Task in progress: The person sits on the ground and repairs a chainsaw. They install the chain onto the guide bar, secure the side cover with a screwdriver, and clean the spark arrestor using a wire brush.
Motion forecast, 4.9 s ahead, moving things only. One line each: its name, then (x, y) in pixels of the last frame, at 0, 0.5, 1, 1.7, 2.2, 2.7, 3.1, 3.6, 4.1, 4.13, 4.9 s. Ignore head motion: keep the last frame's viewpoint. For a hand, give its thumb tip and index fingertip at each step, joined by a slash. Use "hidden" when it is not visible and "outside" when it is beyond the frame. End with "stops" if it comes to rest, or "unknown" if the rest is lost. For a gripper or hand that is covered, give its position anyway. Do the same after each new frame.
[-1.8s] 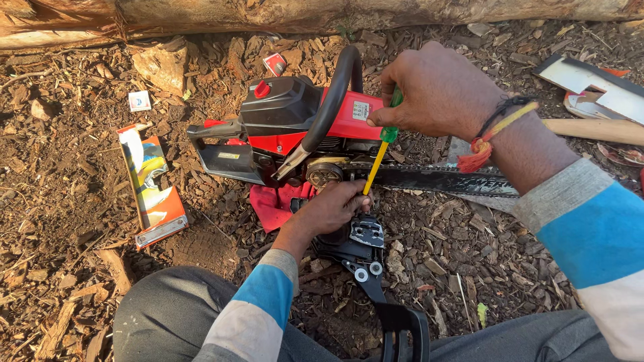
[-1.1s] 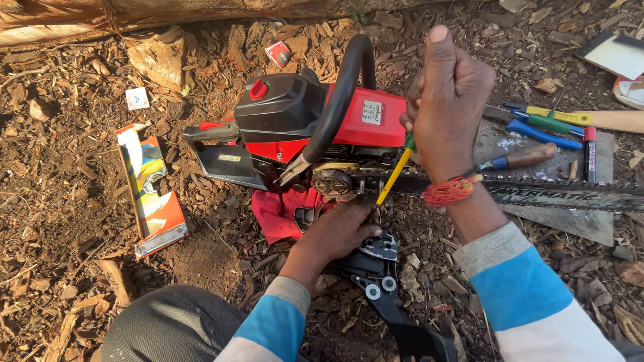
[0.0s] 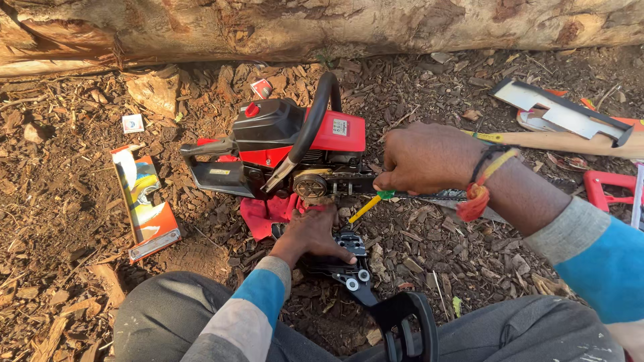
yellow screwdriver with green handle: (378, 198) (445, 183) (454, 239) (430, 289) (456, 258) (400, 271) (400, 272) (402, 283) (419, 275) (418, 274) (398, 251)
black chainsaw side cover with brake handle: (344, 263) (316, 259) (304, 257) (301, 275) (276, 261) (293, 257) (296, 257) (293, 267) (291, 273) (291, 274) (296, 268)
small metal chain tensioner plate: (350, 244) (323, 234) (317, 224) (308, 245) (278, 232) (298, 230) (298, 230) (294, 238) stops
left hand: (351, 263)/(332, 214) (326, 249)/(305, 223) (315, 235)/(320, 213) (295, 195)/(319, 222) (264, 183)/(286, 207) (279, 180)/(302, 206) (281, 180)/(307, 210) (299, 218)/(310, 221) (302, 219)/(306, 227) (301, 219)/(305, 227) (293, 217)/(301, 218)
right hand: (376, 183)/(403, 184) (516, 166)/(509, 188) (515, 257)/(496, 250) (499, 313)/(488, 299) (530, 282)/(517, 273) (445, 278)/(443, 272) (448, 278)/(443, 272) (456, 300)/(436, 283) (464, 304)/(433, 280) (469, 301)/(437, 278) (433, 268)/(417, 247)

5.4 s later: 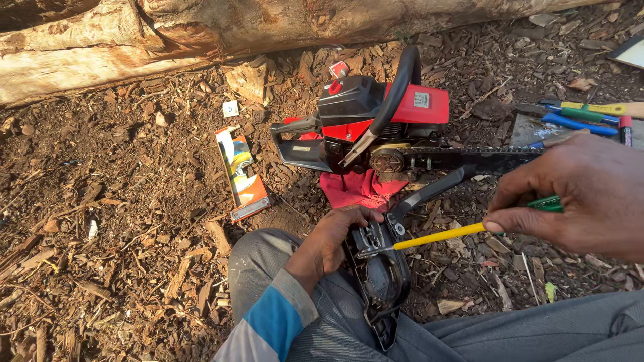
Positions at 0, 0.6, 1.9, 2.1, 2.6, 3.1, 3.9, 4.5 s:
yellow screwdriver with green handle: (460, 231) (458, 265) (369, 280) (371, 278) (368, 276) (370, 282) (377, 274) (435, 238)
black chainsaw side cover with brake handle: (380, 263) (389, 291) (405, 302) (407, 300) (404, 298) (404, 298) (404, 298) (401, 288)
small metal chain tensioner plate: (369, 240) (371, 280) (384, 293) (384, 283) (380, 290) (382, 284) (382, 288) (380, 274)
left hand: (364, 222)/(378, 218) (359, 265)/(370, 264) (383, 293)/(378, 282) (389, 303)/(368, 280) (380, 298)/(371, 283) (378, 295)/(362, 281) (380, 296)/(374, 274) (369, 297)/(365, 280)
right hand: (498, 231)/(498, 220) (484, 253)/(487, 243) (364, 270)/(340, 230) (364, 249)/(373, 224) (371, 253)/(346, 236) (367, 266)/(358, 229) (389, 265)/(367, 252) (449, 202)/(449, 187)

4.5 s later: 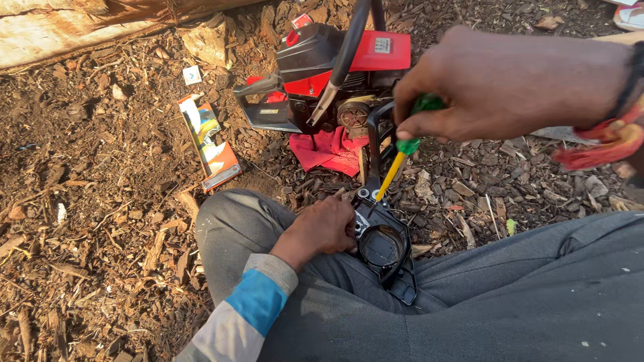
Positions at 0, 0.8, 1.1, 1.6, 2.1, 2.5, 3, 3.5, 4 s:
yellow screwdriver with green handle: (396, 165) (552, 147) (532, 164) stops
black chainsaw side cover with brake handle: (380, 236) (384, 240) (384, 240) (378, 237) (407, 225) (397, 190) (372, 146) (368, 143) (364, 148)
small metal chain tensioner plate: (359, 224) (366, 229) (363, 228) (358, 226) (386, 230) (386, 203) (366, 162) (362, 159) (446, 136)
left hand: (349, 246)/(345, 231) (425, 174)/(426, 170) (438, 158)/(439, 155) (367, 189)/(337, 195) (383, 159)/(379, 180) (362, 134)/(377, 143) (315, 136)/(330, 137) (311, 134)/(326, 135) (308, 140)/(324, 139)
right hand: (411, 134)/(413, 121) (589, 162)/(583, 164) (569, 176)/(568, 170) (393, 226)/(401, 215) (430, 221)/(412, 201) (421, 169)/(405, 131) (365, 193)/(393, 151) (363, 188)/(385, 149) (443, 162)/(465, 140)

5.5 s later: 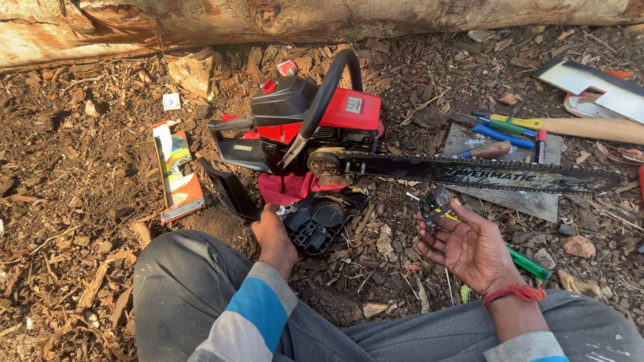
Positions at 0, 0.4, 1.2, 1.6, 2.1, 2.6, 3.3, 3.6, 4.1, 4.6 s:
small metal chain tensioner plate: (436, 207) (393, 212) (369, 190) (377, 204) (366, 186) (352, 184) (368, 187) (361, 182) (365, 192) (369, 200)
paintbrush with red handle: hidden outside outside outside hidden hidden (408, 138) (391, 202) (407, 187) (417, 188)
left hand: (273, 205)/(271, 211) (364, 198)/(372, 203) (360, 165)/(389, 171) (366, 171)/(398, 182) (346, 156)/(388, 162) (338, 156)/(376, 164) (355, 163)/(382, 163) (348, 157)/(387, 165) (364, 164)/(399, 174) (366, 165)/(396, 179)
right hand: (455, 202)/(429, 210) (422, 199)/(389, 225) (608, 203)/(592, 209) (602, 230)/(597, 226) unknown

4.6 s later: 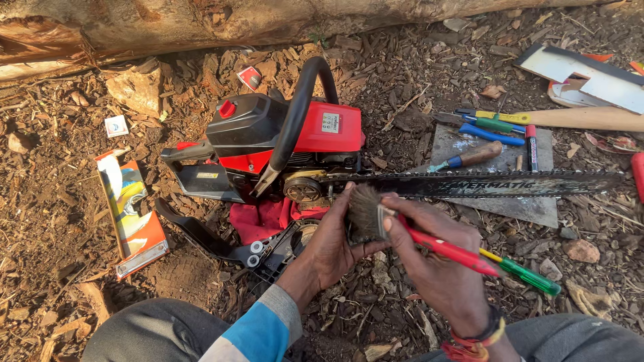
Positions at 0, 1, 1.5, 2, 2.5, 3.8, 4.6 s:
small metal chain tensioner plate: (356, 223) (353, 221) (359, 219) (357, 216) (355, 212) (352, 211) (352, 220)
paintbrush with red handle: (423, 238) (407, 248) (412, 250) (411, 254) (415, 251) (408, 264) (389, 273)
left hand: (348, 182)/(386, 194) (349, 185)/(384, 193) (354, 187)/(379, 192) (351, 185)/(377, 190) (348, 183)/(374, 189) (345, 182)/(369, 185) (348, 187)/(359, 186)
right hand: (395, 228)/(394, 208) (383, 236)/(381, 219) (389, 238)/(389, 219) (387, 241)/(388, 225) (389, 240)/(390, 221) (388, 269)/(387, 266) (367, 249)/(371, 234)

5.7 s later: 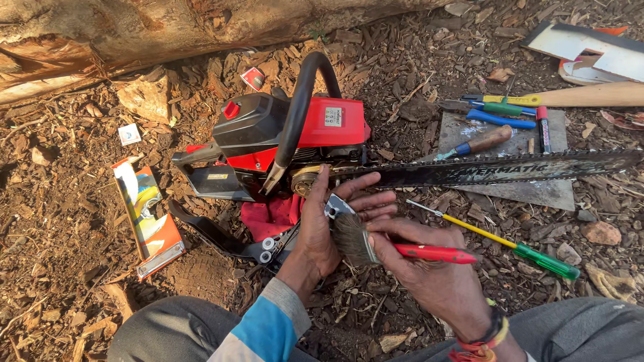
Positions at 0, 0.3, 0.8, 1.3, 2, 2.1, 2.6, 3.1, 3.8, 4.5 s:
small metal chain tensioner plate: (339, 209) (339, 203) (346, 208) (343, 209) (349, 207) (348, 207) (351, 208) (348, 207) (365, 229) (362, 234)
paintbrush with red handle: (402, 249) (417, 249) (406, 265) (410, 260) (417, 261) (412, 260) (394, 249) (397, 249) (422, 210) (431, 232)
left hand: (322, 166)/(380, 177) (320, 164)/(374, 177) (319, 163)/(373, 179) (319, 160)/(375, 178) (314, 160)/(379, 170) (312, 161)/(377, 166) (314, 163)/(377, 165) (310, 163)/(374, 165) (344, 169)/(392, 183) (359, 195)/(384, 206)
right hand: (376, 241)/(374, 225) (381, 246)/(380, 225) (379, 256)/(375, 238) (379, 253)/(378, 245) (388, 244)/(374, 248) (382, 249)/(367, 240) (365, 250)/(364, 248) (371, 251)/(372, 246) (440, 206)/(426, 200) (442, 200)/(425, 222)

